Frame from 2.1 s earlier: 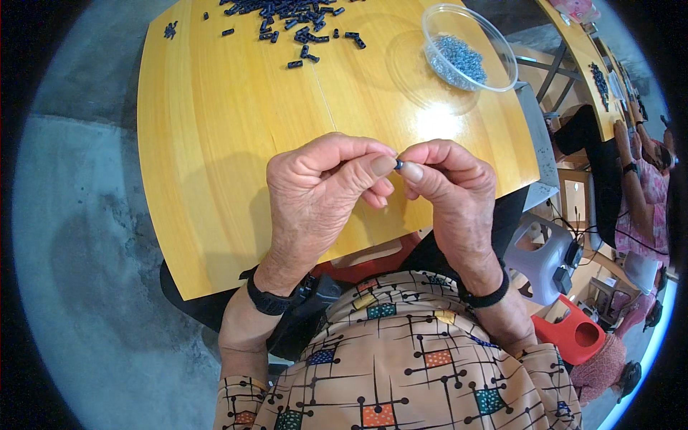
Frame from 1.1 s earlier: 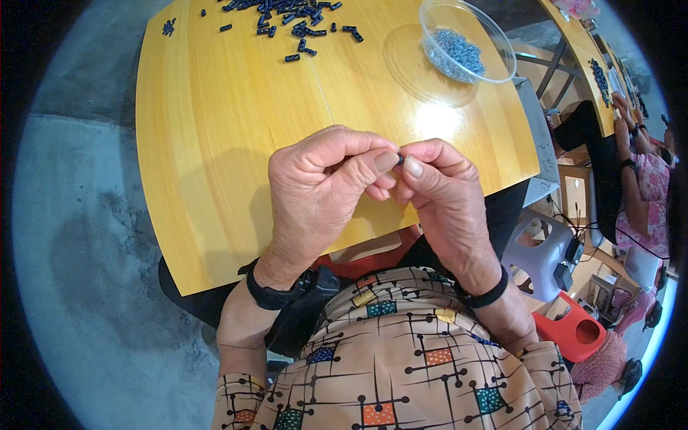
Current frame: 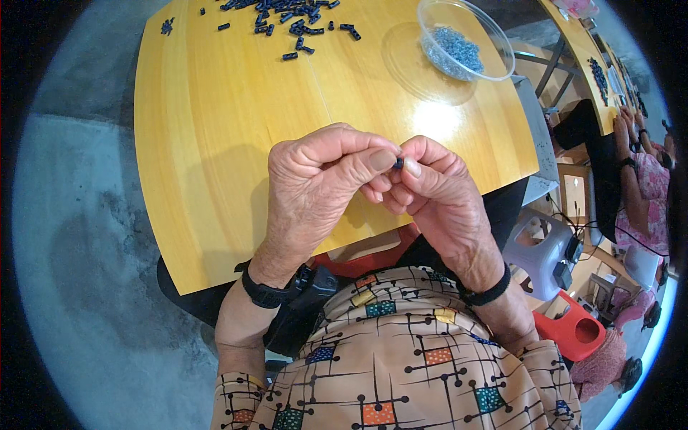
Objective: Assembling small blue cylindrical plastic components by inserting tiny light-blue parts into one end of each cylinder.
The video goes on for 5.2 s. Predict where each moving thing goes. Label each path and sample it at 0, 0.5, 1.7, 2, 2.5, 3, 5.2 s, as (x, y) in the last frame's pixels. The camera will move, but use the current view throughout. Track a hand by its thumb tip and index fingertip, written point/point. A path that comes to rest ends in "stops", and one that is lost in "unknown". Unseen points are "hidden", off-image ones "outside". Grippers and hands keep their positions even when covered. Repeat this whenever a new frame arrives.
left hand: (385, 153)/(389, 152) (383, 150)/(387, 148) (390, 162)/(387, 146) (392, 162)/(388, 146) (385, 161)/(386, 147) (385, 160)/(384, 146) (384, 169)/(387, 156)
right hand: (414, 159)/(401, 160) (412, 158)/(396, 158) (409, 157)/(405, 158) (409, 158)/(407, 161) (407, 158)/(405, 160) (411, 158)/(403, 156) (475, 50)/(465, 41)

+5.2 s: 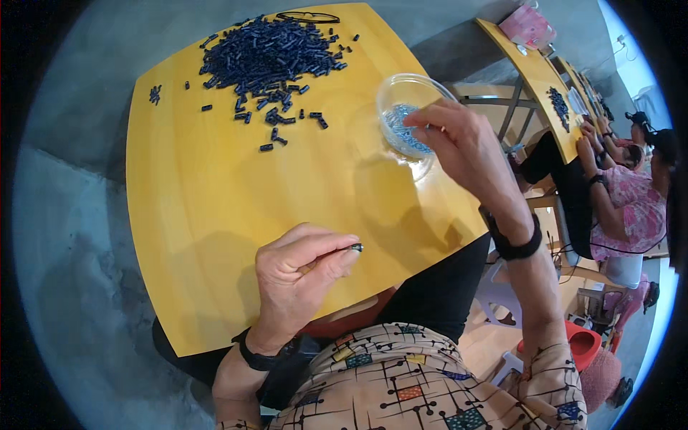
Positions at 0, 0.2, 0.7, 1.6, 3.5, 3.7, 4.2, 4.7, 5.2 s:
dark blue plastic cylinder: (353, 247) (357, 248) (357, 249) (347, 241) (347, 239) (347, 238) (345, 232) stops
left hand: (348, 255)/(350, 245) (354, 255)/(355, 244) (354, 258)/(354, 246) (347, 251)/(348, 237) (344, 248)/(346, 238) (344, 248)/(347, 237) (342, 242)/(345, 229) stops
right hand: (426, 131)/(417, 123) (407, 128)/(399, 119) (406, 118)/(402, 118) (404, 126)/(404, 123) (402, 119)/(394, 120) (400, 124)/(397, 123) (366, 142)/(362, 133) (321, 140)/(311, 118) (314, 129)/(303, 111)

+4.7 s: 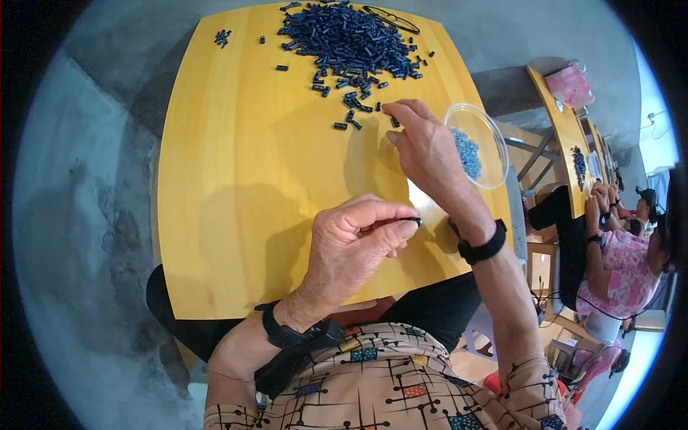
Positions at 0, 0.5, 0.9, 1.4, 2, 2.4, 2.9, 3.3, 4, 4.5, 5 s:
dark blue plastic cylinder: (411, 219) (414, 220) (414, 220) (413, 218) (413, 229) (415, 232) (414, 239) (413, 243) stops
dark blue plastic cylinder: (356, 124) (356, 124) (353, 125) (424, 210) (434, 241) (431, 242) (426, 246) (426, 248) stops
left hand: (407, 229)/(411, 218) (412, 229)/(415, 219) (412, 229)/(417, 218) (410, 225)/(414, 212) (409, 235)/(413, 221) (411, 240)/(415, 225) (412, 245)/(414, 234) (412, 248)/(413, 236) (411, 253)/(411, 240) (410, 249)/(408, 233) (410, 252)/(410, 239)
right hand: (393, 136)/(390, 114) (388, 124)/(381, 105) (359, 131)/(366, 123) (428, 210)/(425, 206) (441, 241)/(432, 232) (440, 240)/(432, 233) (438, 242)/(428, 240) (438, 242)/(428, 242) (437, 246)/(428, 245) (440, 249)/(433, 242) (432, 252)/(427, 246)

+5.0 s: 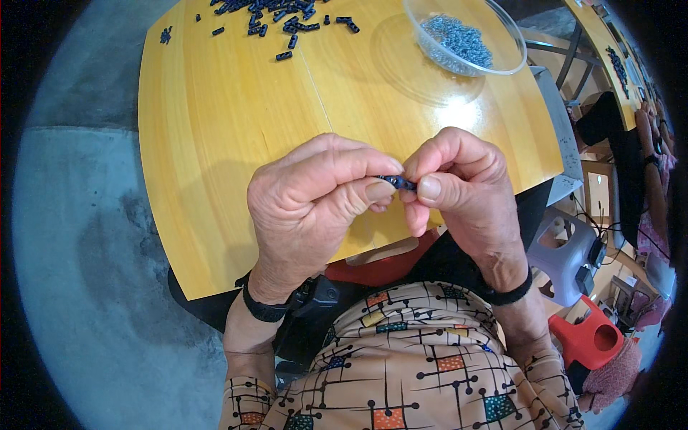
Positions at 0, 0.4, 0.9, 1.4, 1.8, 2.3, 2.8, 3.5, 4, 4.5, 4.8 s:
dark blue plastic cylinder: (407, 185) (404, 186) (401, 185) (396, 185) (394, 182) (394, 184) (394, 190) (395, 185) (394, 186) (383, 190) (383, 193)
left hand: (389, 187)/(385, 168) (390, 188)/(387, 169) (391, 192)/(384, 164) (374, 174)/(381, 159) (364, 159)/(369, 155) (362, 163)/(373, 155) (370, 170)/(376, 163) (371, 165)/(375, 162) (373, 160)/(382, 153) (372, 155)/(383, 169) (372, 158)/(385, 178)
right hand: (421, 182)/(416, 175) (418, 181)/(413, 173) (415, 188)/(410, 166) (405, 190)/(403, 164) (403, 185)/(394, 160) (403, 184)/(393, 159) (401, 189)/(395, 161) (404, 185)/(403, 166) (403, 185)/(397, 165) (390, 192)/(376, 197) (387, 196)/(373, 203)

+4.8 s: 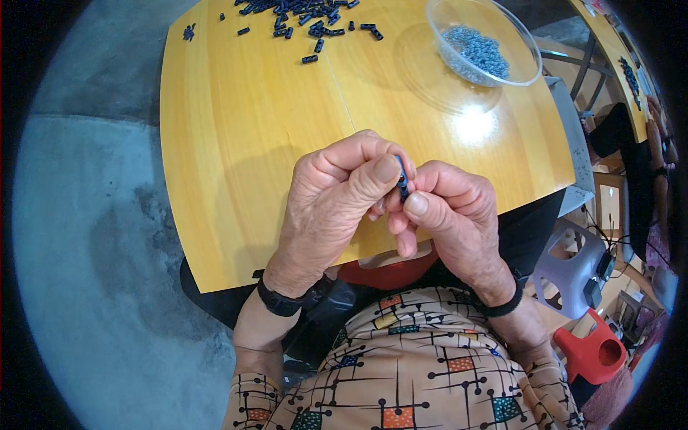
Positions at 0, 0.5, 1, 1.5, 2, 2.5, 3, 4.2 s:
dark blue plastic cylinder: (402, 175) (407, 180) (415, 180) (416, 181) (417, 183) (417, 176) (418, 178) (403, 178)
dark blue plastic cylinder: (404, 193) (409, 190) (418, 189) (420, 192) (418, 192) (422, 192) (420, 185) (409, 194)
left hand: (396, 159)/(407, 180) (400, 168)/(411, 176) (402, 163)/(413, 177) (405, 164)/(413, 177) (405, 169)/(415, 176) (409, 173)/(420, 174) (405, 166)/(415, 167) (388, 179)/(407, 174)
right hand: (408, 197)/(393, 203) (415, 190)/(400, 197) (420, 189)/(407, 197) (431, 186)/(410, 198) (423, 191)/(412, 200) (434, 198)/(397, 141) (424, 188)/(394, 150) (391, 236)/(380, 150)

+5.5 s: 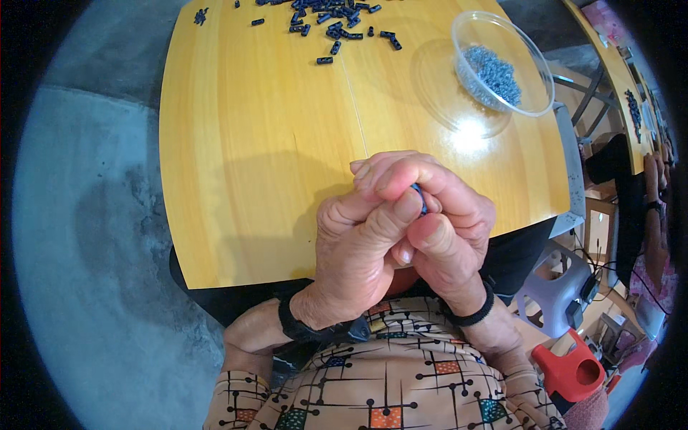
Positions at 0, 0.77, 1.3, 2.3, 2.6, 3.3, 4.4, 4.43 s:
dark blue plastic cylinder: (417, 192) (407, 180) hidden hidden hidden hidden hidden hidden
dark blue plastic cylinder: (424, 209) (415, 190) hidden hidden hidden hidden hidden hidden
dark blue plastic cylinder: (387, 34) (387, 34) (387, 34) (386, 36) (381, 51) (362, 113) (376, 156) (376, 156)
left hand: (408, 199)/(422, 199) (385, 175)/(410, 197) (352, 149)/(376, 145) (285, 113)/(300, 92) (293, 112)/(309, 92) (321, 118)/(339, 92) (384, 173)/(380, 126) (383, 172)/(380, 126)
right hand: (423, 230)/(385, 188) (406, 204)/(387, 179) (600, 172)/(604, 153) (391, 38)/(383, 26) (386, 33)/(385, 31) (375, 87)/(357, 105) (389, 138)/(375, 147) (390, 138)/(375, 146)

